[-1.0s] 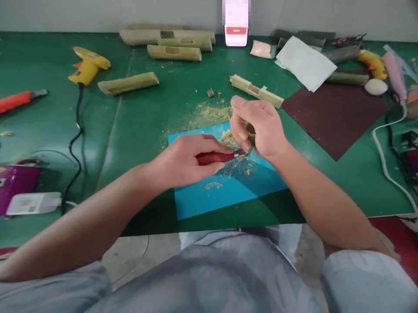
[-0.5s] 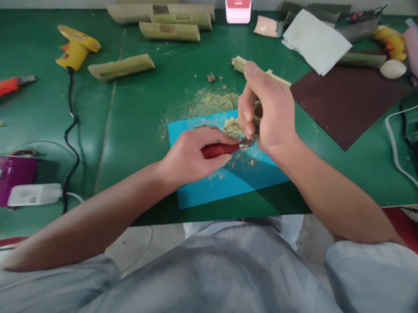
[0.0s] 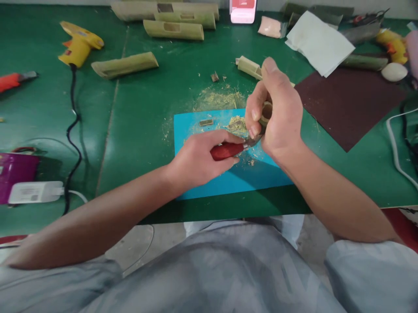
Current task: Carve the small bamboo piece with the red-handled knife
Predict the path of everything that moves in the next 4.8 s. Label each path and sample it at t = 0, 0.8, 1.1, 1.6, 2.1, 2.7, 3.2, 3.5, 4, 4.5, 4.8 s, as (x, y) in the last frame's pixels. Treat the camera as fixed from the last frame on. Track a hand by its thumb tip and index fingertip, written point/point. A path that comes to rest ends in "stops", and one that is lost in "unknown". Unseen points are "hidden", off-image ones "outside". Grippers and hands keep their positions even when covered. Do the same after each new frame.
red-handled knife: (235, 149) (232, 142) (231, 142) (231, 143) (239, 148) (237, 143) (239, 139) (235, 142) (237, 145) (237, 149) (237, 145)
small green bamboo piece: (263, 121) (262, 122) (263, 122) (266, 121) (274, 113) (274, 110) (277, 109) (278, 109) (275, 112) (270, 115) (271, 112)
left hand: (237, 157)/(242, 146) (236, 154)/(239, 142) (235, 153)/(237, 141) (234, 154)/(238, 141) (241, 159)/(244, 143) (243, 152)/(244, 138) (248, 147)/(244, 136) (235, 151)/(245, 135) (240, 155)/(247, 140) (242, 158)/(246, 142) (239, 153)/(247, 140)
right hand: (275, 8)/(258, 121) (258, 20)/(256, 127) (259, 14)/(258, 125) outside/(259, 126) (308, 6)/(271, 102) (297, 13)/(275, 93) outside/(286, 90) (344, 0)/(283, 93) (323, 12)/(281, 94) (311, 18)/(274, 101) (307, 9)/(270, 103)

